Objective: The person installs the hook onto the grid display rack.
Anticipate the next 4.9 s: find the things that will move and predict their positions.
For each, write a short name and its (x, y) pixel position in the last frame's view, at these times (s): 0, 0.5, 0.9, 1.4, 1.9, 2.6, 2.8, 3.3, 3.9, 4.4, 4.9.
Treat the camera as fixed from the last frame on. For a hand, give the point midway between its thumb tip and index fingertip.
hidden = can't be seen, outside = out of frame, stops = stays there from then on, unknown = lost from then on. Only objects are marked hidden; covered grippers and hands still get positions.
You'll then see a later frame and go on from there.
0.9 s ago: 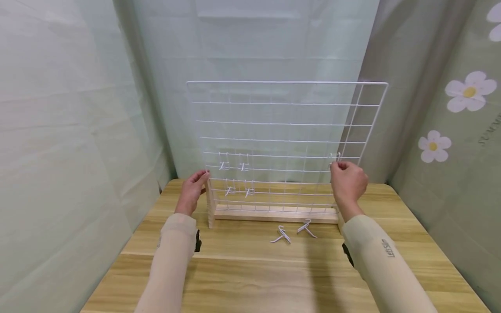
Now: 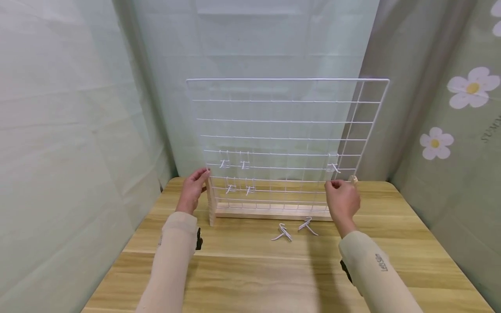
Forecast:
right hand: (323, 183) (321, 190) (319, 196) (317, 203) (314, 210) (308, 221) (306, 223) (303, 224) (301, 227) (299, 228) (298, 231)

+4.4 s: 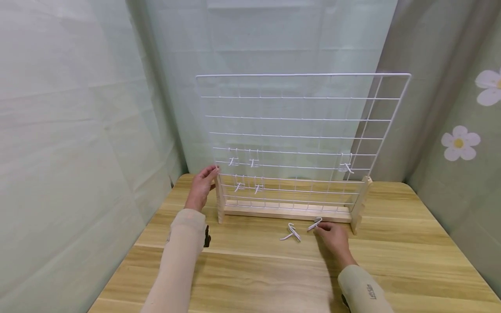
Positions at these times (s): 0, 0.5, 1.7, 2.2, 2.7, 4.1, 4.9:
white metal hook: (315, 224) (314, 227) (313, 226) (314, 226) (314, 223) (329, 214) (330, 191)
right hand: (309, 229) (307, 232) (307, 231) (308, 229) (308, 226) (320, 216) (321, 192)

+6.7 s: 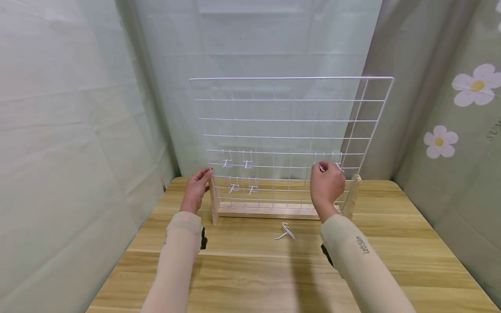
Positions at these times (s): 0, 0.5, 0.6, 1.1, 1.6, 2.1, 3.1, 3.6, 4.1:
right hand: (311, 165) (311, 177) (311, 180) (309, 197) (293, 216) (285, 230) (292, 229) (290, 228) (283, 235)

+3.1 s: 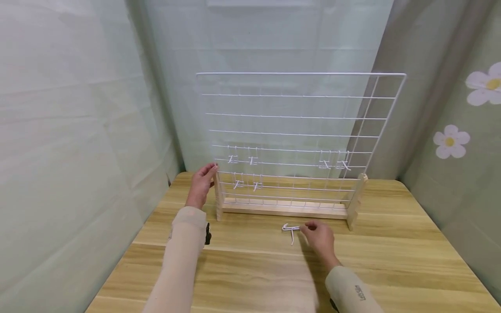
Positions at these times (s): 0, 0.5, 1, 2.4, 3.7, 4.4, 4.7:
white metal hook: (291, 230) (291, 230) (291, 230) (291, 229) (293, 226) (300, 222) (304, 221)
right hand: (296, 227) (294, 226) (287, 232) (284, 234) (288, 229) (294, 226) (298, 224)

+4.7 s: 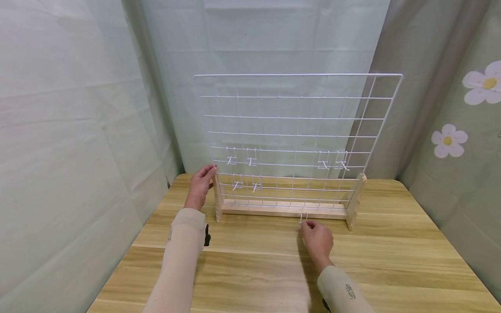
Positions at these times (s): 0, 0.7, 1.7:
white metal hook: (304, 221) (321, 208) (338, 184)
right hand: (297, 224) (313, 210) (331, 186)

